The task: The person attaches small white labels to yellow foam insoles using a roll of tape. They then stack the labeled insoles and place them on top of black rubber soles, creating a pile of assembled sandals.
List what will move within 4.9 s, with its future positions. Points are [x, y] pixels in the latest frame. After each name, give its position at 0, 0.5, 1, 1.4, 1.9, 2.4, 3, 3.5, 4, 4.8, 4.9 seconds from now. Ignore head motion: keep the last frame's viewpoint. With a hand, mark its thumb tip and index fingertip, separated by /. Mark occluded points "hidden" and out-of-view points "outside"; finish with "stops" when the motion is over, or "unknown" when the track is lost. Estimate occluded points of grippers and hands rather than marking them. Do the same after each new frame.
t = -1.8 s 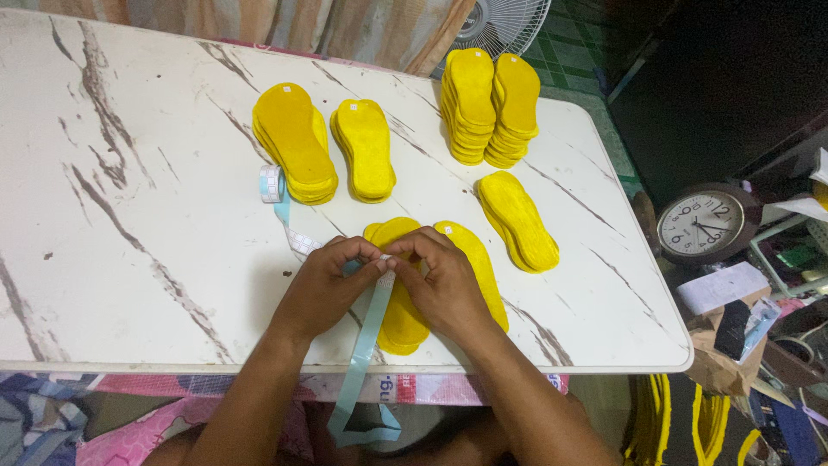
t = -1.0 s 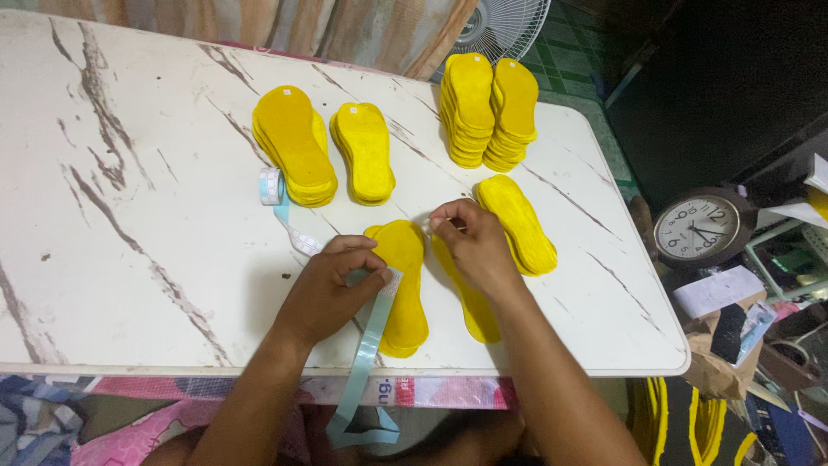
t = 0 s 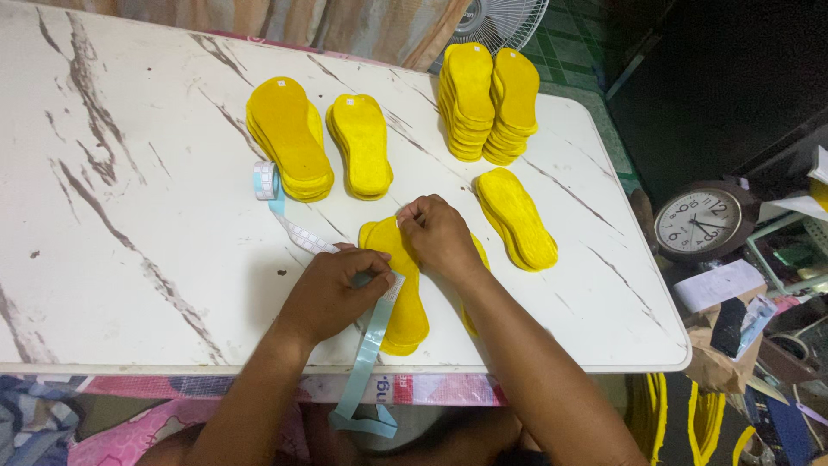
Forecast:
label roll with blue backing strip: [392, 285] [393, 287] [393, 287] [395, 287] [394, 286] [379, 266] [378, 266] [382, 267] [384, 267] [377, 284] [377, 290]
yellow foam insole: [405, 285] [406, 283] [408, 279] [407, 279] [408, 277] [434, 257] [465, 276] [469, 257] stops
left hand: [391, 278]/[387, 279] [393, 280]/[388, 280] [395, 282]/[388, 280] [395, 281]/[388, 278] [393, 283]/[389, 277] [372, 258]/[376, 258] [373, 264]/[376, 249] [377, 256]/[382, 259] [383, 263]/[382, 262] [376, 279]/[375, 275] [377, 284]/[380, 274]
right hand: [403, 221]/[406, 221] [417, 223]/[404, 217] [405, 221]/[403, 210] [414, 212]/[410, 213] [404, 224]/[404, 210] [449, 191]/[445, 186] [459, 210]/[461, 198] [396, 259]/[393, 245] [396, 259]/[393, 255] [412, 232]/[410, 231] [411, 226]/[410, 225]

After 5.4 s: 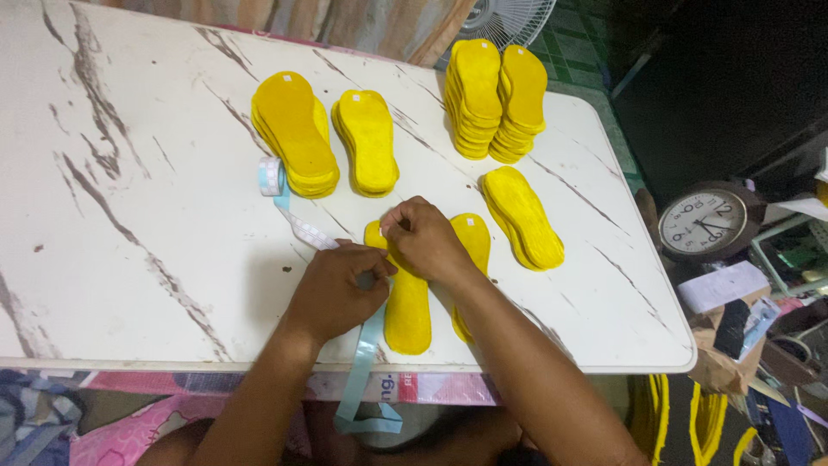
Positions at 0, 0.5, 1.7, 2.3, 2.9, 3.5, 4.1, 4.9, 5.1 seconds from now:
label roll with blue backing strip: [382, 291] [383, 291] [384, 290] [386, 290] [387, 290] [387, 290] [389, 290] [367, 262] [368, 252]
yellow foam insole: [406, 290] [406, 290] [408, 286] [410, 285] [412, 285] [412, 286] [415, 286] [413, 265] [448, 232]
left hand: [384, 283]/[384, 275] [385, 283]/[383, 277] [386, 285]/[383, 277] [386, 285]/[389, 271] [386, 288]/[391, 273] [387, 289]/[390, 276] [386, 288]/[390, 276] [363, 255]/[359, 251] [367, 246]/[363, 245]
right hand: [389, 227]/[389, 230] [385, 227]/[388, 228] [384, 229]/[384, 218] [398, 231]/[381, 218] [383, 233]/[381, 221] [382, 235]/[382, 223] [382, 229]/[383, 223] [402, 220]/[404, 192] [451, 187]/[457, 162]

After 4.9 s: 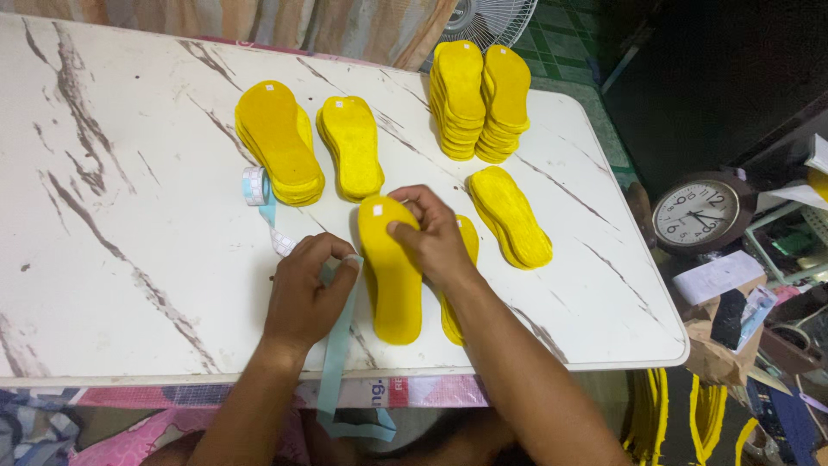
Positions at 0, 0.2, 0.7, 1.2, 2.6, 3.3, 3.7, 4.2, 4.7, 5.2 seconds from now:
label roll with blue backing strip: [354, 269] [356, 259] [364, 264] [367, 266] [369, 267] [374, 269] [378, 275] [379, 280] stops
yellow foam insole: [395, 271] [429, 237] [473, 263] [457, 281] [464, 254] stops
left hand: [351, 262]/[346, 258] [354, 253]/[351, 252] [360, 261]/[356, 252] [365, 262]/[361, 254] [370, 260]/[367, 260] [372, 264]/[367, 268] [376, 276]/[373, 272] [381, 278]/[375, 275] stops
right hand: [390, 226]/[390, 198] [436, 191]/[442, 166] [471, 207]/[474, 187] [450, 234]/[455, 215] [373, 257]/[370, 249] [414, 221]/[414, 219] [400, 230]/[399, 233] [393, 232]/[393, 235] [389, 231]/[393, 227] [404, 229]/[389, 221]

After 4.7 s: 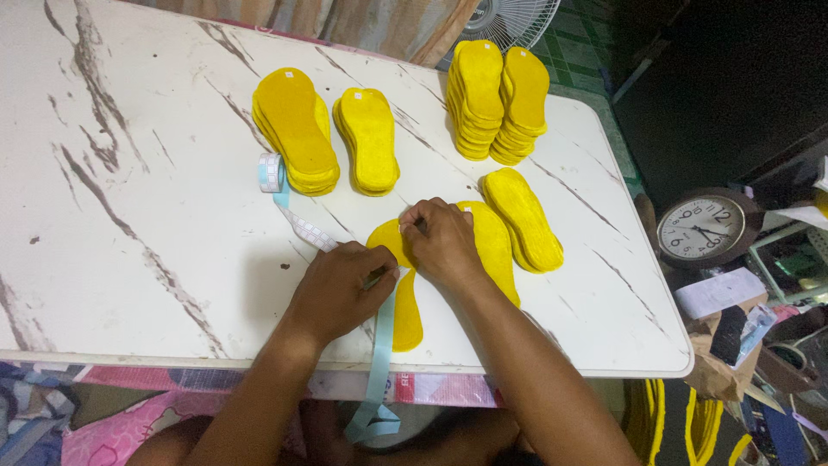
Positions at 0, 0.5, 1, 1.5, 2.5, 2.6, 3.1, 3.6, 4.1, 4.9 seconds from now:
label roll with blue backing strip: [397, 277] [398, 277] [399, 281] [399, 280] [377, 250] [379, 250] [383, 253] stops
yellow foam insole: [405, 286] [406, 286] [407, 287] [407, 287] [493, 249] [491, 256] [491, 260] hidden hidden hidden
small stack of yellow insoles: [497, 259] [497, 259] [497, 259] [497, 259] [497, 259] [497, 259] [497, 259] [463, 248] [452, 224] [404, 150]
left hand: [397, 276]/[389, 273] [396, 278]/[390, 274] [399, 280]/[393, 276] [398, 278]/[393, 274] [372, 244]/[368, 243] [373, 249]/[369, 243] [379, 253]/[381, 232] [379, 252]/[378, 247] stops
right hand: [404, 227]/[408, 223] [419, 226]/[405, 217] [405, 227]/[405, 222] [404, 232]/[405, 221] [516, 176]/[509, 177] [509, 184]/[505, 184] [507, 196]/[513, 190] [451, 299]/[464, 257] [451, 268]/[458, 229] [380, 195]/[392, 160]

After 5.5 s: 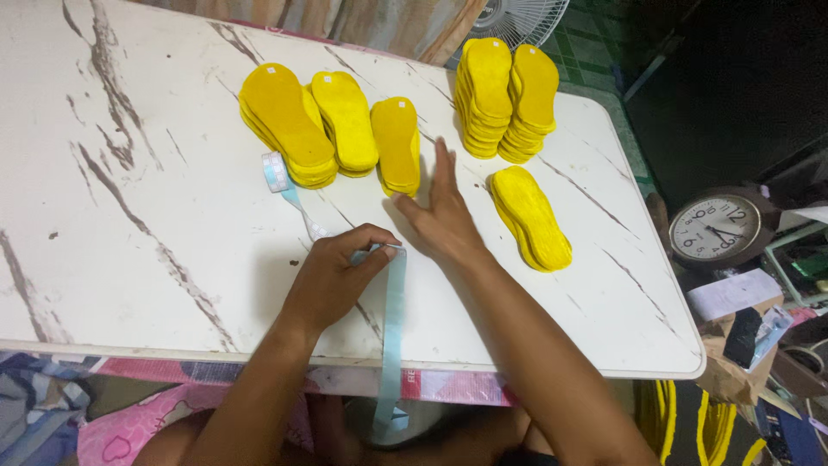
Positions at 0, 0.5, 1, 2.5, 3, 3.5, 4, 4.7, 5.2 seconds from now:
label roll with blue backing strip: [396, 258] [399, 259] [397, 259] [403, 266] [403, 274] [405, 281] stops
stack of yellow insoles: [530, 219] [521, 208] [472, 245] [418, 314] stops
left hand: [391, 254]/[394, 247] [394, 254]/[393, 252] [392, 252]/[393, 247] [399, 264]/[395, 263] [398, 271]/[395, 269] [402, 280]/[405, 270] stops
right hand: [393, 196]/[444, 133] [498, 229]/[521, 190] [456, 287]/[470, 231] [413, 262]/[414, 256] [446, 244]/[447, 244] [422, 240]/[423, 241] [417, 237]/[421, 240] [427, 237]/[414, 230] [418, 236]/[414, 230]

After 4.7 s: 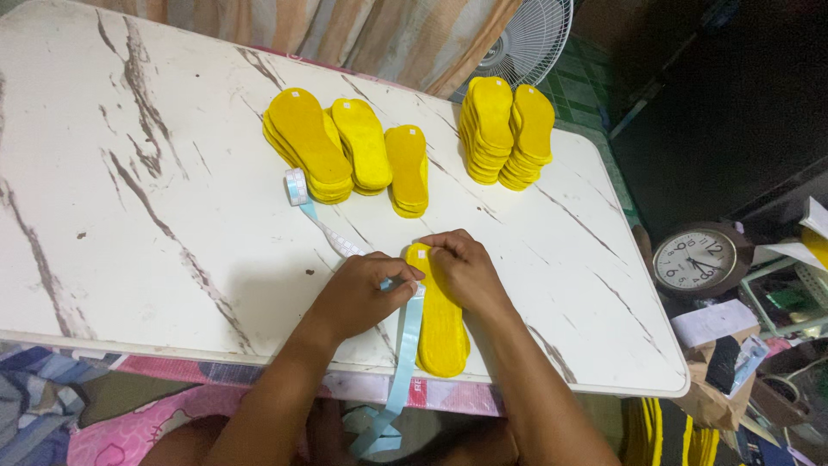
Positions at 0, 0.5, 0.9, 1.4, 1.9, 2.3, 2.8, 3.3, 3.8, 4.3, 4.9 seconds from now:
label roll with blue backing strip: [417, 293] [417, 294] [419, 293] [418, 288] [406, 274] [409, 279] [415, 277] [414, 276] [415, 283] [415, 283] [420, 292]
yellow foam insole: [440, 309] [439, 308] [440, 309] [435, 302] [493, 283] [484, 302] [494, 274] stops
left hand: [412, 289]/[417, 280] [414, 293]/[418, 283] [414, 292]/[416, 284] [413, 284]/[415, 277] [403, 269]/[402, 273] [405, 275]/[405, 277] [410, 272]/[408, 279] [412, 277]/[409, 276] [413, 281]/[407, 275] [416, 280]/[411, 277] [412, 293]/[420, 278]
right hand: [436, 253]/[423, 246] [428, 252]/[423, 246] [424, 250]/[425, 246] [430, 236]/[425, 237] [500, 215]/[494, 217] [483, 243]/[477, 248] [453, 260]/[448, 247] [420, 271]/[420, 264] [422, 274]/[427, 271] [426, 274]/[428, 272] [456, 250]/[454, 251]

